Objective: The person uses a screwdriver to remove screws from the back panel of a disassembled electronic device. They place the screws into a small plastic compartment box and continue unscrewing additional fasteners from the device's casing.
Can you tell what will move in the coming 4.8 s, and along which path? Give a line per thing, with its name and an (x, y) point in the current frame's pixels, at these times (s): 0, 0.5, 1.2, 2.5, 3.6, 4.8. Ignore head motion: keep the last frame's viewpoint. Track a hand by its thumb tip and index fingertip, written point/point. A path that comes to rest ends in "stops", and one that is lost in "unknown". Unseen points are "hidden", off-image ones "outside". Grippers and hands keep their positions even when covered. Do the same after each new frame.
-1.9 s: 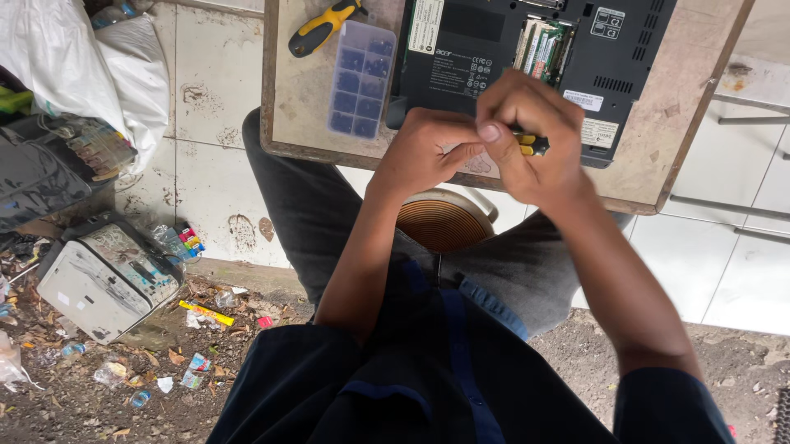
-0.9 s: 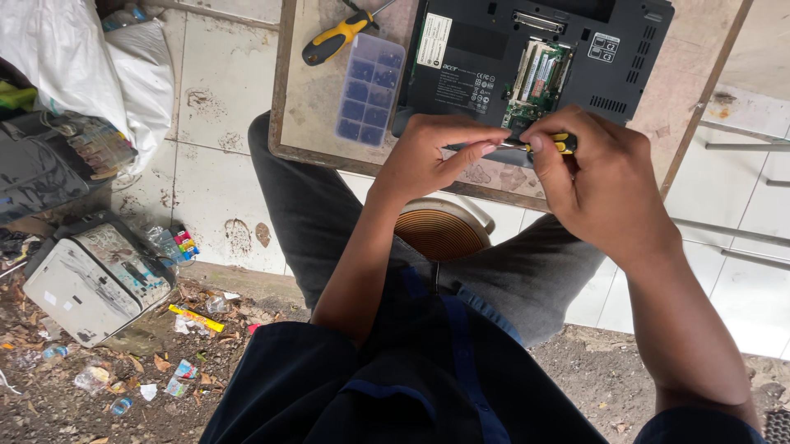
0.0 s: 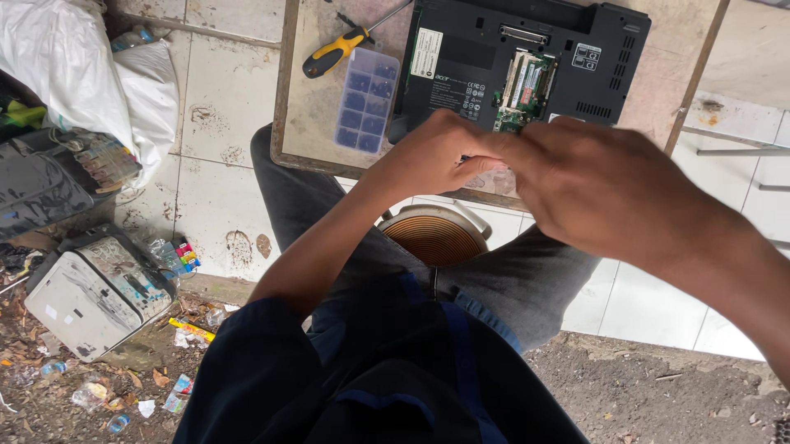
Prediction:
small yellow and black striped screwdriver: (521, 151) (508, 150) hidden hidden hidden (535, 130)
left hand: (500, 164)/(499, 166) (506, 162)/(507, 155) (510, 157)/(471, 161) (486, 147)/(454, 156) (505, 162)/(495, 155) (514, 155)/(505, 157)
right hand: (526, 173)/(480, 137) (517, 162)/(507, 139) (537, 160)/(491, 137) (540, 169)/(463, 121) (509, 153)/(515, 130) (515, 145)/(527, 128)

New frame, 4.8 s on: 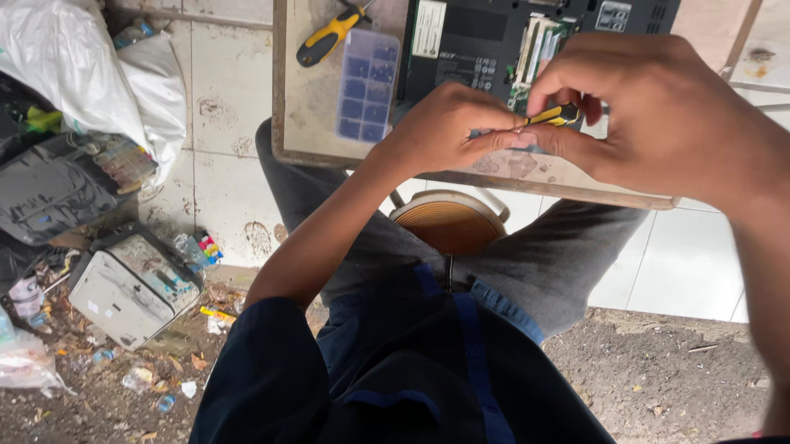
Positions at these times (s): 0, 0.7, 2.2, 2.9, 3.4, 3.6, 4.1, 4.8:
small yellow and black striped screwdriver: (551, 116) hidden (552, 19) (558, 92) (545, 94) (538, 101) hidden hidden
black Acer laptop: (537, 49) (535, 40) (539, 15) stops
left hand: (527, 144)/(518, 145) (500, 127)/(515, 122) (515, 102)/(527, 73) (517, 117)/(524, 101) (519, 111)/(539, 98) (511, 113)/(532, 107) (533, 99)/(536, 94) (528, 110)/(545, 96)
right hand: (528, 136)/(541, 117) (595, 88)/(646, 52) (536, 37)/(543, 49) (538, 94)/(539, 82) (548, 100)/(535, 90) (537, 112)/(531, 105) (538, 85)/(524, 82) (542, 95)/(535, 70)

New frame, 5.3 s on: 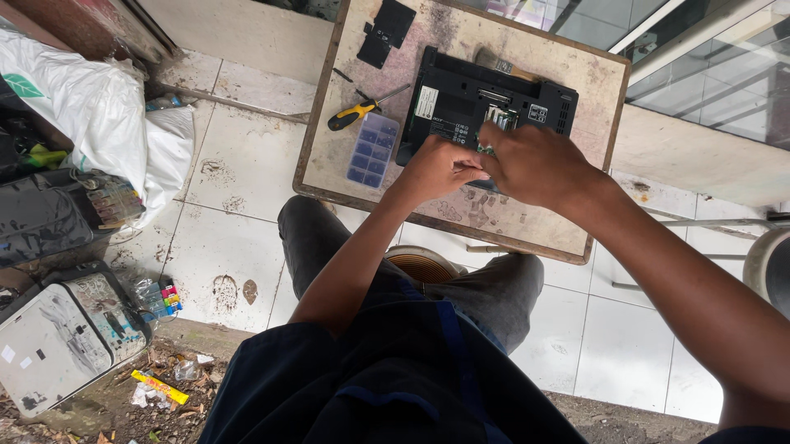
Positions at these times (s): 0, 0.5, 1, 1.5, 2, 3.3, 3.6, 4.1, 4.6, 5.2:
small yellow and black striped screwdriver: hidden hidden hidden (488, 151) (407, 107) (353, 114) (369, 124) (362, 121) (409, 153) (414, 148)
left hand: (488, 176)/(486, 170) (483, 169)/(480, 173) (481, 169)/(484, 167) (482, 171)/(480, 165) (434, 143)/(434, 128) (387, 160)/(349, 132) (383, 181)/(357, 138) (374, 178)/(348, 130) (375, 170)/(367, 140) (378, 158)/(369, 138)
right hand: (488, 156)/(489, 147) (475, 150)/(481, 141) (484, 142)/(494, 129) (492, 164)/(479, 137) (473, 188)/(475, 166) (450, 176)/(444, 174) (431, 151)/(424, 145) (432, 134)/(419, 128) (428, 138)/(417, 132) (433, 142)/(421, 135)

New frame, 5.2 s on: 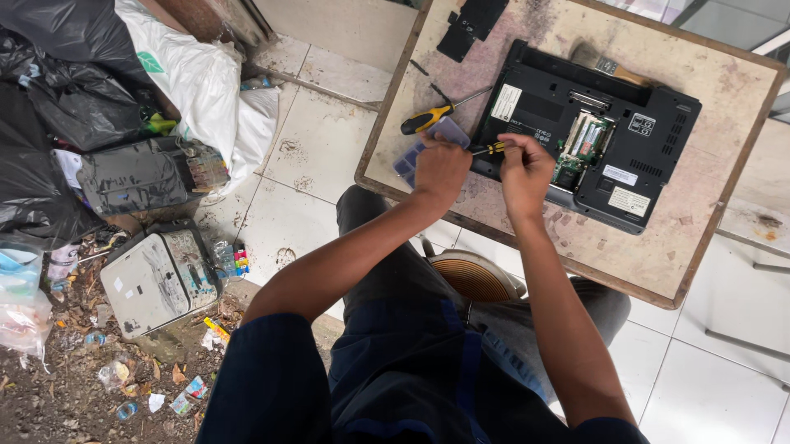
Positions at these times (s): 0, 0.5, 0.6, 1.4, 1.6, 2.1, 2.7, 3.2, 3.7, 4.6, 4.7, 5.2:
small yellow and black striped screwdriver: (486, 149) (486, 150) (487, 151) (456, 152) (458, 145) (458, 156) (458, 167) (453, 158) (443, 136) (407, 100) (402, 98) (381, 93)
clear plastic compartment box: (428, 150) (423, 152) (424, 150) (434, 162) (434, 161) (438, 171) (438, 172) (439, 177) (428, 178) (424, 180) (424, 180) (416, 177)
left hand: (446, 156)/(440, 134) (444, 158)/(441, 128) (445, 162)/(442, 130) (422, 171)/(438, 127) (429, 176)/(431, 149) (431, 173)/(430, 158) (433, 188)/(436, 165) (435, 167)/(440, 163) (429, 151)/(435, 144) (412, 138)/(417, 137) (410, 137)/(414, 136) (395, 132)/(397, 129)
right hand: (509, 146)/(496, 138) (501, 155)/(491, 148) (498, 158)/(489, 152) (453, 170)/(460, 161) (451, 171)/(449, 151) (452, 176)/(453, 161) (456, 181)/(458, 169) (461, 184)/(473, 160) (459, 192)/(453, 181) (466, 142)/(455, 135) (466, 141)/(456, 134) (456, 138)/(446, 134)

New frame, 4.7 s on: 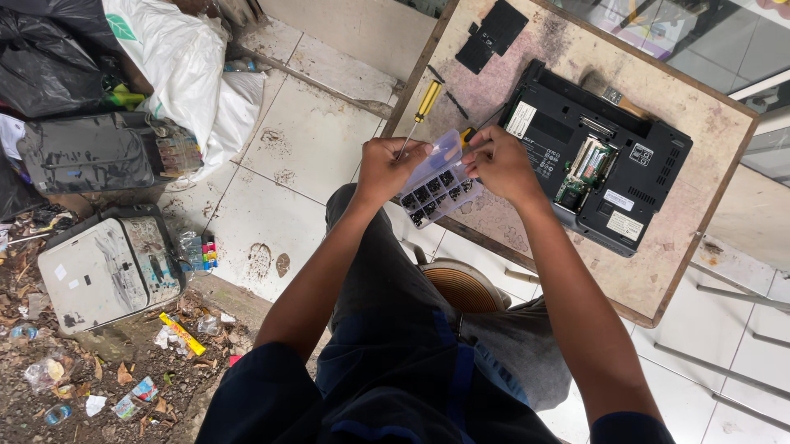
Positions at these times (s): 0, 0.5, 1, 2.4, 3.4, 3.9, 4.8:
small yellow and black striped screwdriver: (425, 106) (403, 98) (393, 99) (405, 98) (412, 105) (488, 156) (505, 142)
clear plastic compartment box: (438, 191) (430, 188) (431, 182) (437, 178) (441, 174) (462, 159) (458, 160)
left hand: (429, 146)/(433, 146) (413, 139)/(415, 137) (407, 138)/(411, 138) (415, 133)/(421, 134) (420, 137)/(419, 125) (473, 179)/(469, 168) (521, 156)/(497, 178)
right hand: (480, 156)/(470, 147) (471, 151)/(461, 146) (463, 148)/(451, 150) (469, 141)/(451, 139) (500, 139)/(490, 127) (605, 202)/(605, 199) (592, 213)/(590, 211)

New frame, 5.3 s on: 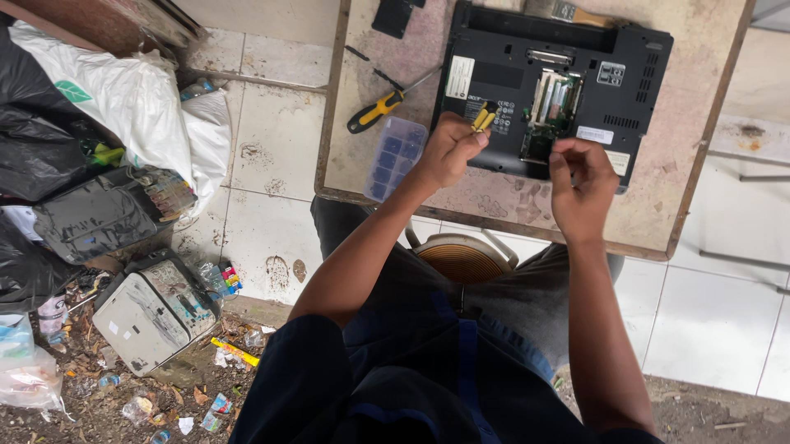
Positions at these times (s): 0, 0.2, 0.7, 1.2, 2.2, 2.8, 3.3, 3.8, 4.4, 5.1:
small yellow and black striped screwdriver: (484, 118) (494, 124) (480, 140) hidden hidden hidden hidden hidden hidden (469, 135)
left hand: (488, 133)/(463, 160) (490, 138)/(464, 163) (481, 152)/(464, 163) (473, 153)/(479, 155) (486, 154)/(493, 154) (478, 146)/(464, 152) (484, 146)/(467, 158) (471, 142)/(477, 136) (468, 145)/(469, 133) (456, 150)/(449, 159)
right hand: (558, 154)/(556, 145) (526, 135)/(532, 96) (481, 151)/(480, 144) (530, 134)/(484, 160) (477, 129)/(493, 140) (465, 135)/(472, 134) (476, 131)/(484, 124) (496, 137)/(473, 137) (457, 149)/(459, 111) (433, 152)/(465, 134)

